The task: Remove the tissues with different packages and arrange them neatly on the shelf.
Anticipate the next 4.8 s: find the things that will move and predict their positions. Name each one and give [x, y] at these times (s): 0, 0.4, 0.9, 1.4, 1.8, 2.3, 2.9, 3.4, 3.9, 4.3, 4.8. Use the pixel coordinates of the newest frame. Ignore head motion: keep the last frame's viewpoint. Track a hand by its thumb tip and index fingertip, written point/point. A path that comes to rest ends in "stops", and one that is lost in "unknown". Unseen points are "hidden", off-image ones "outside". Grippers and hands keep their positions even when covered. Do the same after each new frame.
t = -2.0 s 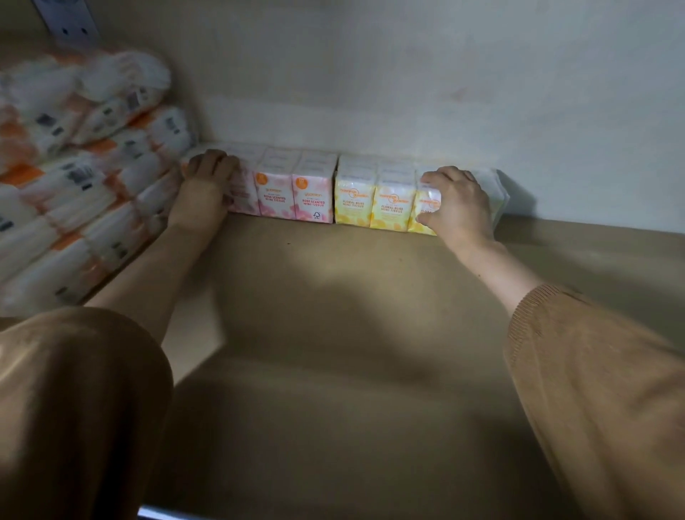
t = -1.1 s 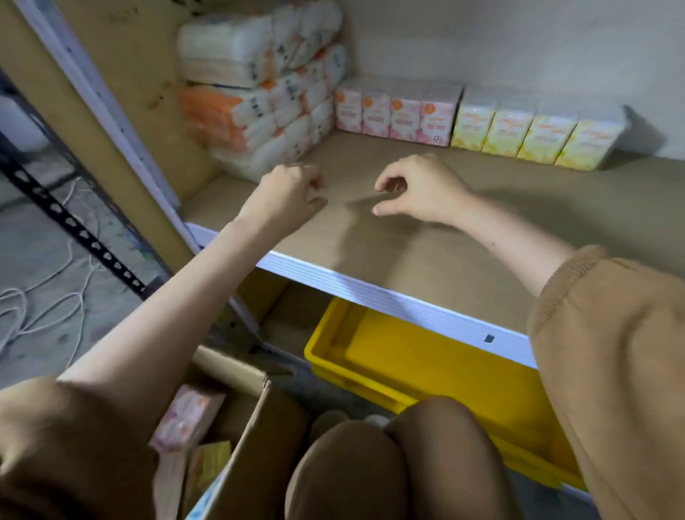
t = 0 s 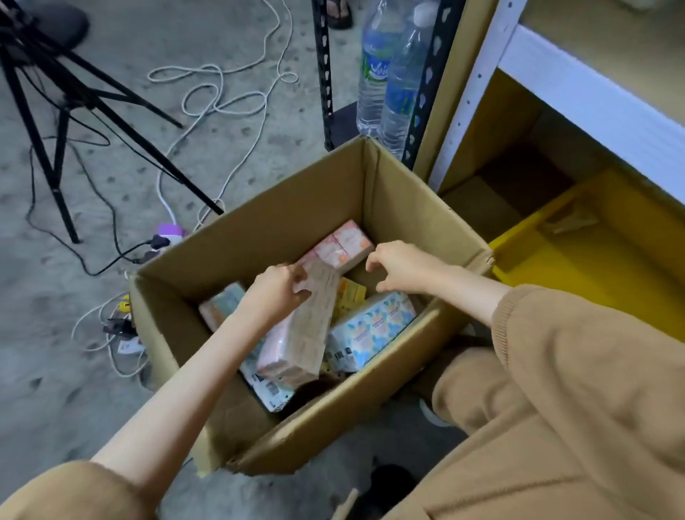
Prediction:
pink floral tissue multipack: [302, 324] [303, 326] [299, 300] [287, 316] [294, 330] [285, 331] [297, 273] [406, 153] outside outside outside
blue leaf-print tissue multipack: [371, 330] [367, 332] [369, 331] [370, 331] [360, 336] [357, 312] [414, 222] hidden hidden outside outside
left hand: [307, 289]/[301, 275] [311, 309]/[284, 302] [302, 302]/[275, 273] [309, 315]/[293, 281] [306, 315]/[280, 287] [311, 313]/[285, 300] [303, 284]/[292, 249] [431, 179]/[436, 77] outside outside outside
right hand: [377, 282]/[365, 264] [365, 323]/[342, 303] [370, 333]/[347, 321] [377, 330]/[350, 325] [372, 339]/[332, 316] [367, 322]/[339, 288] [423, 210]/[414, 174] unknown

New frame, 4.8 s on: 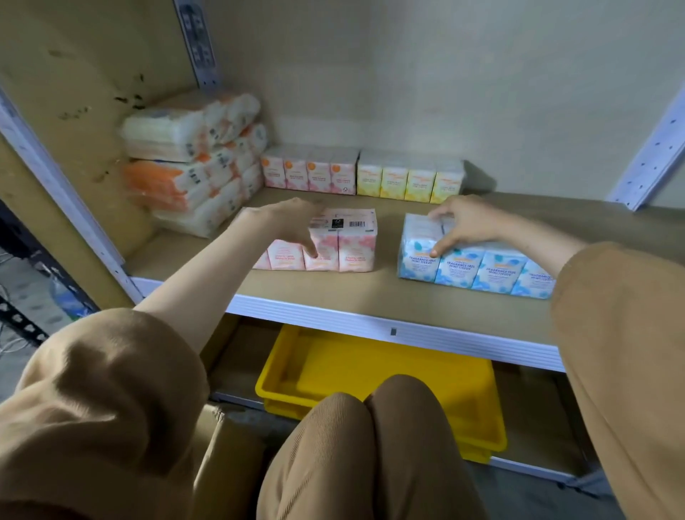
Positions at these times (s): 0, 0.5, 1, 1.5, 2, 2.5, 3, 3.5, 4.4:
pink floral tissue multipack: [316, 240] [301, 233] [312, 200] [304, 209] [294, 236] [301, 212] [302, 184] [301, 184] [262, 214]
blue leaf-print tissue multipack: [482, 261] [487, 259] [488, 257] [487, 257] [485, 257] [449, 228] [407, 191] [404, 190] [362, 224]
left hand: [315, 254]/[321, 206] [365, 252]/[379, 254] [337, 142]/[349, 129] [246, 189]/[238, 184] [257, 247]/[239, 203] [298, 236]/[299, 201] [297, 206]/[302, 177] [296, 200]/[300, 173] [157, 426]/[162, 384]
right hand: [429, 256]/[429, 225] [429, 256]/[431, 232] [425, 252]/[420, 218] [428, 254]/[423, 224] [464, 266]/[463, 226] [430, 242]/[430, 207] [400, 203]/[399, 178] [393, 203]/[398, 177] [167, 407]/[163, 380]

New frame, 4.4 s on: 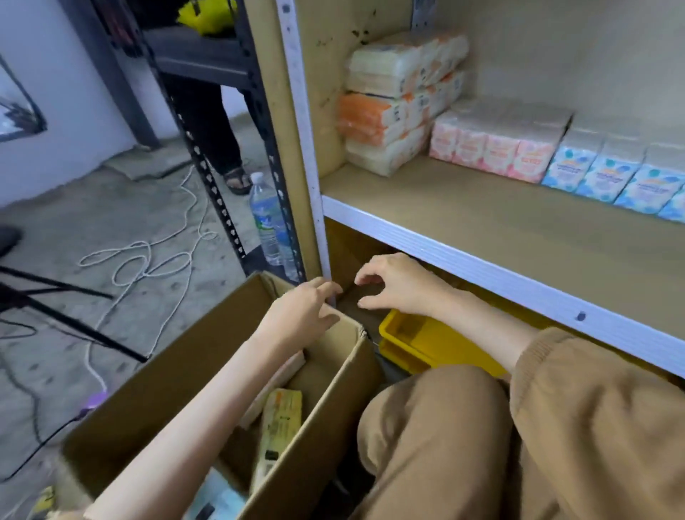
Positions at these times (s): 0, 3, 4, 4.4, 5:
pink tissue multipack with orange dots: [273, 386] [269, 369] [278, 374] [275, 374] [207, 405]
lemon-yellow tissue multipack: [277, 434] [289, 406] [302, 407] [308, 407] [286, 336]
left hand: [340, 311]/[346, 281] [254, 400]/[245, 380] [271, 411]/[253, 383] [267, 402]/[259, 393] [221, 398]/[216, 379]
right hand: [355, 298]/[351, 277] [300, 387]/[294, 385] unknown

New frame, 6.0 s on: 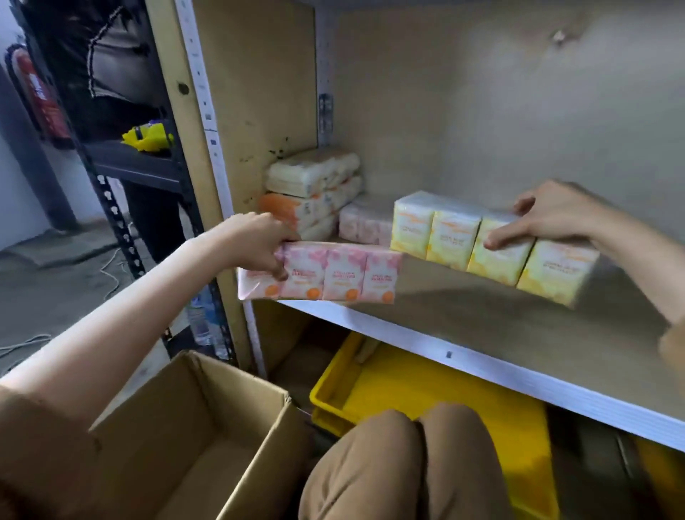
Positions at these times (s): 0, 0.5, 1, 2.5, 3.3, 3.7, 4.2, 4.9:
pink tissue multipack with orange dots: [321, 272] [356, 246] [356, 270] [344, 255] [361, 248] [353, 262] [353, 259] [358, 250]
lemon-yellow tissue multipack: [490, 247] [530, 254] [514, 295] [516, 294] [514, 293] [513, 292] [501, 280] [465, 258]
left hand: [288, 275]/[298, 243] [324, 249]/[329, 224] [333, 272]/[346, 243] [427, 264]/[427, 255] [334, 229]/[323, 223] [325, 253]/[311, 231] [355, 264]/[365, 241] [356, 251]/[370, 230]
right hand: [482, 245]/[504, 224] [521, 256]/[542, 228] [506, 304]/[523, 273] [514, 301]/[506, 279] [511, 298]/[502, 272] [503, 303]/[501, 270] [494, 291]/[493, 259] [463, 269]/[462, 244]

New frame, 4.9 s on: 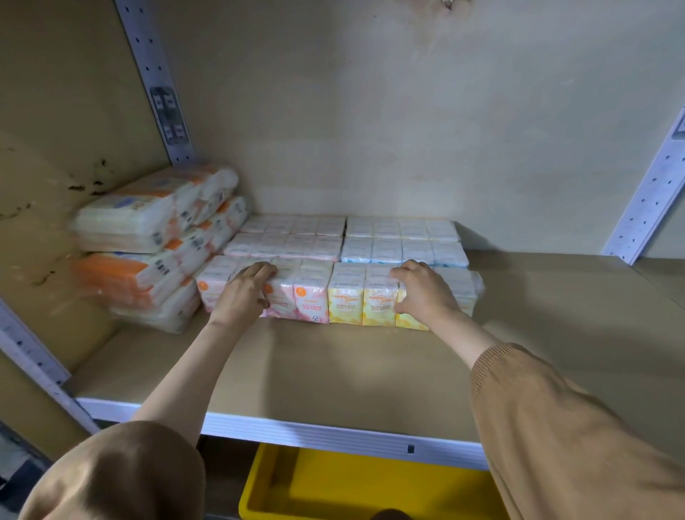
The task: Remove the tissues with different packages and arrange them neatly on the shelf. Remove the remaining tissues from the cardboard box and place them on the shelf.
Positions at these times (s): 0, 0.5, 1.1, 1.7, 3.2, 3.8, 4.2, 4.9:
lemon-yellow tissue multipack: [401, 295] [403, 294] [384, 282] stops
left hand: [258, 307]/[271, 272] [264, 296]/[274, 266] [208, 451]/[207, 418] outside outside outside outside outside
right hand: [399, 303]/[391, 268] [392, 307]/[393, 274] [252, 433]/[249, 399] outside outside outside outside outside

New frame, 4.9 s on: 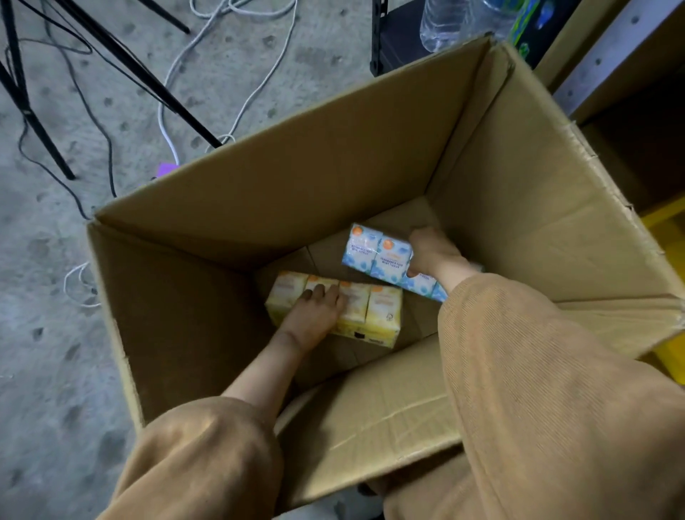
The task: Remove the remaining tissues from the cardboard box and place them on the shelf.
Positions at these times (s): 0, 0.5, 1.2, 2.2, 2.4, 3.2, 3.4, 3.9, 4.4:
golden-yellow tissue multipack with orange dots: [335, 309] [335, 321] [336, 333] [278, 413] hidden hidden hidden hidden hidden
left hand: [328, 307]/[339, 286] [344, 329]/[347, 292] [340, 349]/[343, 308] [318, 394]/[327, 253] [400, 506]/[452, 180] unknown
right hand: [411, 273]/[413, 245] [394, 280]/[406, 245] [397, 286]/[405, 260] [602, 327]/[624, 191] unknown

